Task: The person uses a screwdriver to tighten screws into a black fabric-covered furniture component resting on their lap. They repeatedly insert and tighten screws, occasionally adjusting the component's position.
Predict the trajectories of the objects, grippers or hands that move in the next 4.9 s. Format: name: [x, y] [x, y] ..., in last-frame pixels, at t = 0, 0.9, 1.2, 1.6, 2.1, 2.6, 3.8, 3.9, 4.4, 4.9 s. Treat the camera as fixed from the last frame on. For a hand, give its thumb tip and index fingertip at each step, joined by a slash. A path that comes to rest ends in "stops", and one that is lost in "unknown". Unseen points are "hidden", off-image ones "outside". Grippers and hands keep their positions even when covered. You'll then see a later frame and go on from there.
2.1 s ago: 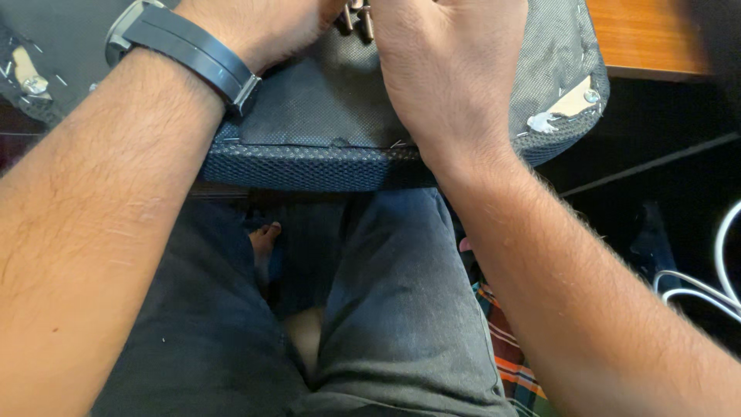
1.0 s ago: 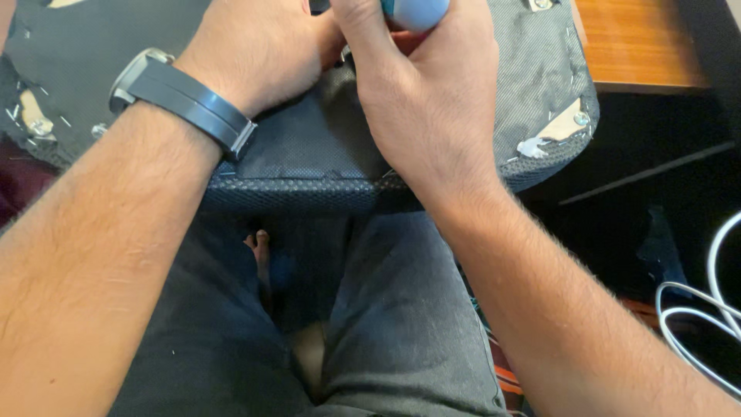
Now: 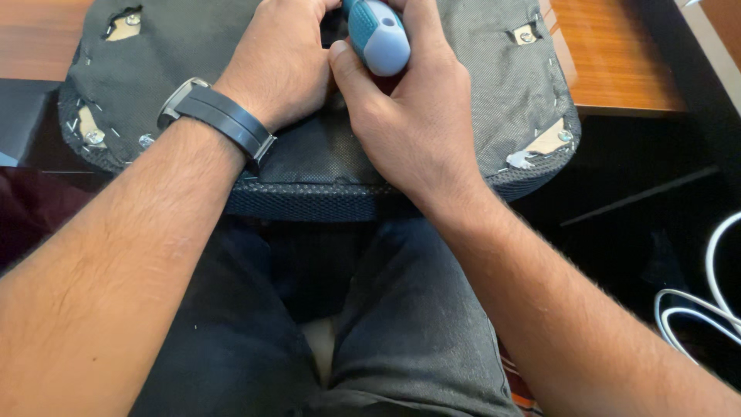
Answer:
blue-handled screwdriver: [375, 31] outside outside outside outside [314, 1] [320, 3] [320, 4] [309, 10] [323, 14]
left hand: [353, 46]/[361, 7] [386, 36]/outside [384, 49]/outside outside [362, 15]/outside [341, 24]/[345, 14] [347, 18]/[334, 15] [347, 24]/[338, 19] [353, 22]/[347, 24] [356, 23]/[340, 25]
right hand: [340, 50]/[367, 4] outside/[420, 5] outside outside outside [307, 31]/outside [294, 28]/outside [288, 29]/outside [287, 44]/outside [284, 39]/outside

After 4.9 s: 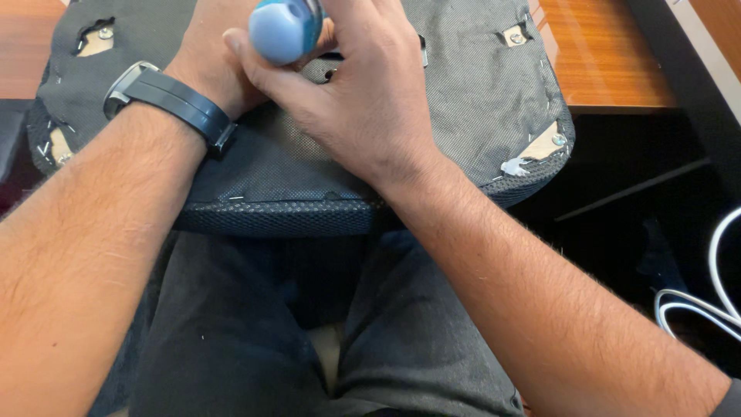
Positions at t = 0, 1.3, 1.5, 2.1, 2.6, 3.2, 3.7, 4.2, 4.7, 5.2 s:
blue-handled screwdriver: [287, 28] [295, 46] [294, 67] [303, 74] [300, 63] [293, 46] [321, 11] [301, 12] [334, 28] [336, 36]
left hand: [330, 32]/[314, 35] [325, 49]/[332, 10] [322, 52]/[323, 43] [337, 54]/[343, 34] [332, 34]/[345, 14] [335, 41]/outside [333, 48]/[335, 8] [342, 36]/outside [353, 48]/outside [365, 47]/outside
right hand: [247, 56]/outside [282, 76]/outside [290, 93]/[268, 13] [304, 100]/[281, 33] [299, 90]/[277, 33] [298, 73]/[288, 1] [286, 46]/outside [299, 52]/outside [315, 60]/outside [317, 69]/outside

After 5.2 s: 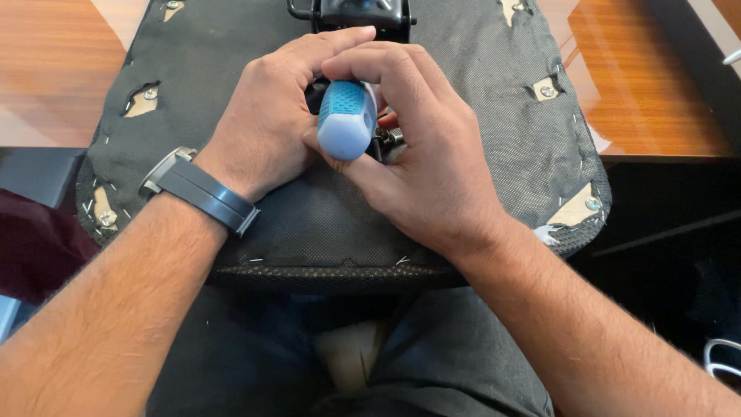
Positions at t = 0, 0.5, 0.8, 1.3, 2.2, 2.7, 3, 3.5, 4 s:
blue-handled screwdriver: [347, 116] [324, 122] [331, 127] [351, 115] [339, 107] [348, 105] [362, 98] [372, 85] [373, 88]
left hand: [379, 114]/[373, 30] [349, 103]/[356, 50] [353, 107]/[359, 29] [368, 112]/[365, 66] [377, 109]/[363, 56] [368, 112]/[360, 56] [348, 102]/[317, 63] [252, 52]/[277, 37] [281, 50]/[269, 37]
right hand: [328, 145]/[335, 73] [323, 149]/[331, 72] [330, 148]/[327, 82] [314, 148]/[356, 75] [309, 145]/[356, 69] [318, 143]/[373, 70] [325, 126]/[360, 65] [343, 118]/[365, 61] [339, 117]/[367, 56]

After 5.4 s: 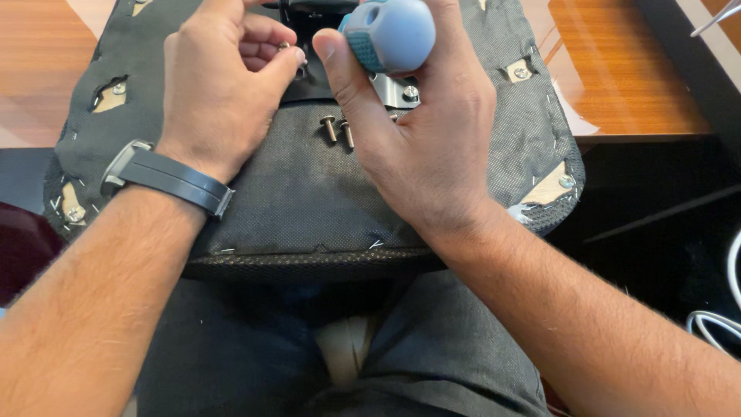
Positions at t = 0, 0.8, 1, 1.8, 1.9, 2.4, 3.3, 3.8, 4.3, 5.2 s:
blue-handled screwdriver: [386, 35] [340, 68] [327, 76] [294, 108] [292, 106] [272, 26] [233, 31] hidden hidden [238, 36]
silver screw: [286, 49] [301, 64] [289, 76] hidden hidden hidden hidden hidden hidden hidden
left hand: [290, 47]/[274, 9] [316, 57]/[294, 22] [333, 81]/[320, 50] [331, 80]/[330, 62] [326, 88]/[328, 60] [321, 41]/[320, 23] [298, 42]/[288, 50] [297, 42]/[284, 41] [285, 46]/[281, 53] [287, 46]/[274, 46]
right hand: [334, 64]/[370, 34] [310, 95]/[332, 31] [311, 103]/[332, 41] [266, 142]/[289, 75] [272, 140]/[284, 69] [244, 69]/[294, 5] [243, 54]/[271, 65] [243, 59]/[257, 35] unknown

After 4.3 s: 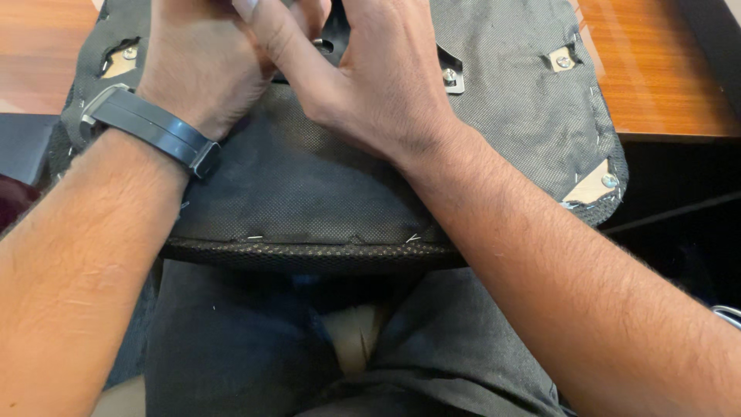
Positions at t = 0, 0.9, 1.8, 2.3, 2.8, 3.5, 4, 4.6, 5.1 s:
blue-handled screwdriver: hidden [257, 1] [246, 4] [244, 4] [243, 4] [242, 4] [249, 2] [257, 4] [280, 2]
left hand: [307, 18]/[301, 25] [309, 18]/[294, 18] [309, 30]/[291, 32] [306, 31]/[284, 39] [321, 24]/[282, 30] [316, 30]/[297, 19] [316, 33]/[301, 21] [317, 19]/[294, 19] [297, 22]/[280, 21]

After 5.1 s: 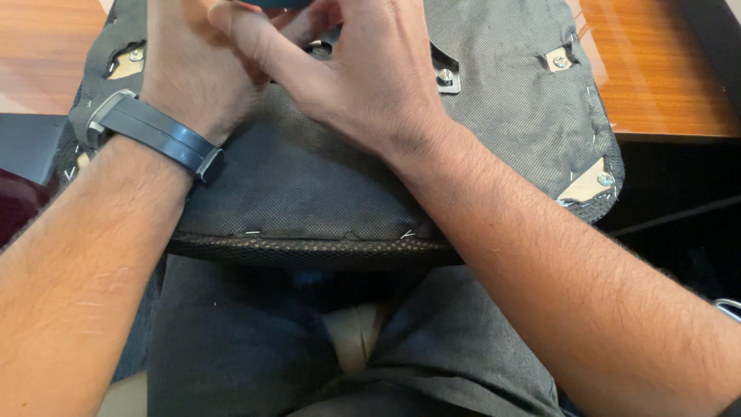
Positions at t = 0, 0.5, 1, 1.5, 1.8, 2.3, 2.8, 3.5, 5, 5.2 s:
blue-handled screwdriver: [276, 3] hidden hidden hidden hidden hidden hidden [264, 15] hidden hidden
left hand: [294, 23]/[277, 22] [307, 23]/[289, 25] [303, 10]/[283, 28] [280, 14]/[274, 27] [297, 12]/[290, 36] [298, 18]/[290, 40] [300, 15]/[287, 41] [314, 20]/[297, 30] [310, 17]/[282, 29] [288, 28]/[288, 31]
right hand: [251, 37]/[280, 13] [243, 35]/[273, 23] [241, 37]/[275, 12] [242, 20]/[282, 26] [255, 23]/[283, 15] [251, 30]/[277, 27] [250, 30]/[286, 21] [243, 46]/[281, 27] [244, 33]/[263, 34] [249, 20]/[283, 37]

